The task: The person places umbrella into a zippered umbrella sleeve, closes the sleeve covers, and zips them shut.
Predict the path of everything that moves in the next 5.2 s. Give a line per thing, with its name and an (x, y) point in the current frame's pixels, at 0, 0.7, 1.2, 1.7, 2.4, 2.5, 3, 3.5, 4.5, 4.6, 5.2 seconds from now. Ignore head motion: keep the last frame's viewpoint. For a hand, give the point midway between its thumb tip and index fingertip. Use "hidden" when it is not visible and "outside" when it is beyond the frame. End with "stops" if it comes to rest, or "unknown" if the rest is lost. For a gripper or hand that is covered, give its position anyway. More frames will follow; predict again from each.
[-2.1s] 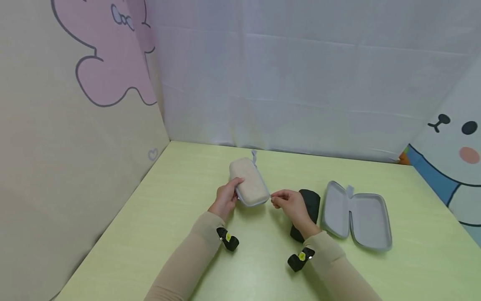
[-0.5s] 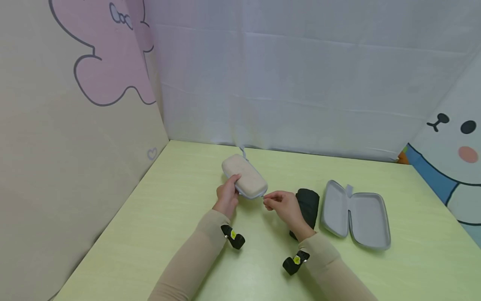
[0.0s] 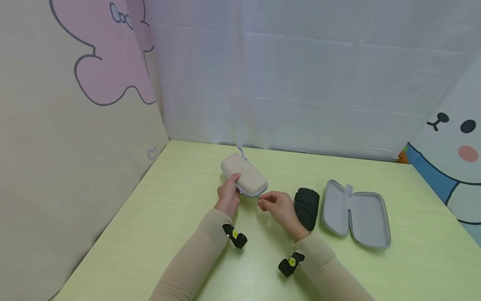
beige zippered umbrella case: (244, 176) (245, 175) (246, 176) (245, 176) (247, 176) (249, 176) (253, 176) (261, 179) (261, 178) stops
left hand: (236, 175) (242, 175) (244, 176) (244, 175) (245, 176) (246, 176) (239, 176) (243, 177) stops
right hand: (258, 201) (272, 189) (275, 190) (273, 192) (271, 193) (273, 192) (281, 191) (293, 189) (290, 189) (289, 189) (291, 185)

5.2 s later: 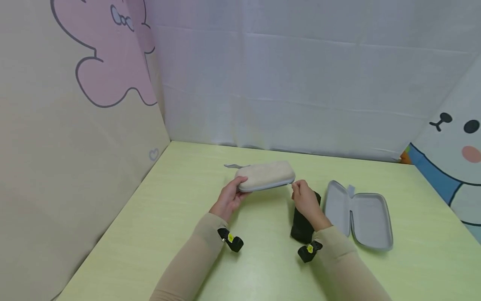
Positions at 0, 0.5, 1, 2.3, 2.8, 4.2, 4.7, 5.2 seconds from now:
right hand: (292, 186) (288, 187) (287, 188) (286, 186) (287, 184) (284, 181) (282, 182) (279, 183)

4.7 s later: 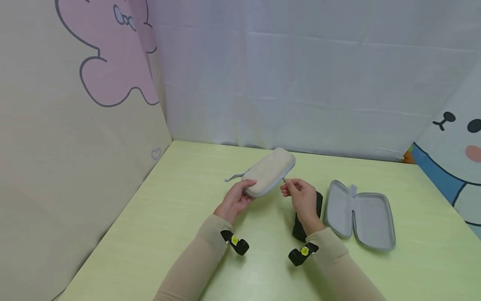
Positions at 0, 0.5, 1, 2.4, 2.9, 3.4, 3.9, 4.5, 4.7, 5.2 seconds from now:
beige zippered umbrella case: (268, 172) (268, 171) (268, 170) (263, 166) (262, 167) (262, 167) (263, 167) (258, 170) (256, 172) (257, 175)
right hand: (283, 181) (280, 182) (278, 184) (269, 189) (268, 191) (266, 192) (267, 192) (279, 186) (282, 185) (285, 184)

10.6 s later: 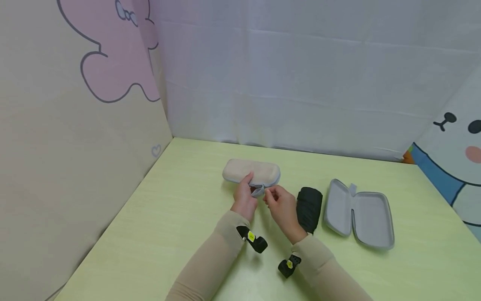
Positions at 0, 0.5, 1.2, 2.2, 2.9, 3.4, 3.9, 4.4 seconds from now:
beige zippered umbrella case: (252, 173) (257, 174) (253, 189) stops
left hand: (252, 172) (253, 174) (247, 186) (272, 189) (298, 200) (303, 204) (303, 208) (303, 208)
right hand: (264, 193) (268, 192) (264, 199) (293, 199) (323, 200) (358, 203) (393, 215) (388, 226)

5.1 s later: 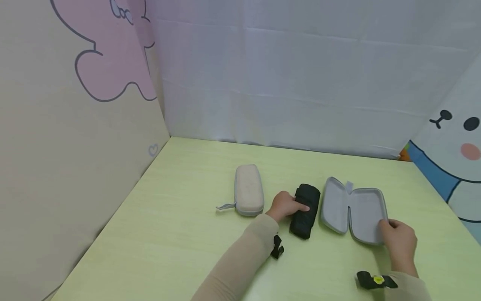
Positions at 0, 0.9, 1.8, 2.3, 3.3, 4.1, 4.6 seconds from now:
black folded umbrella: hidden (307, 199) (324, 193) (332, 193) (330, 200) stops

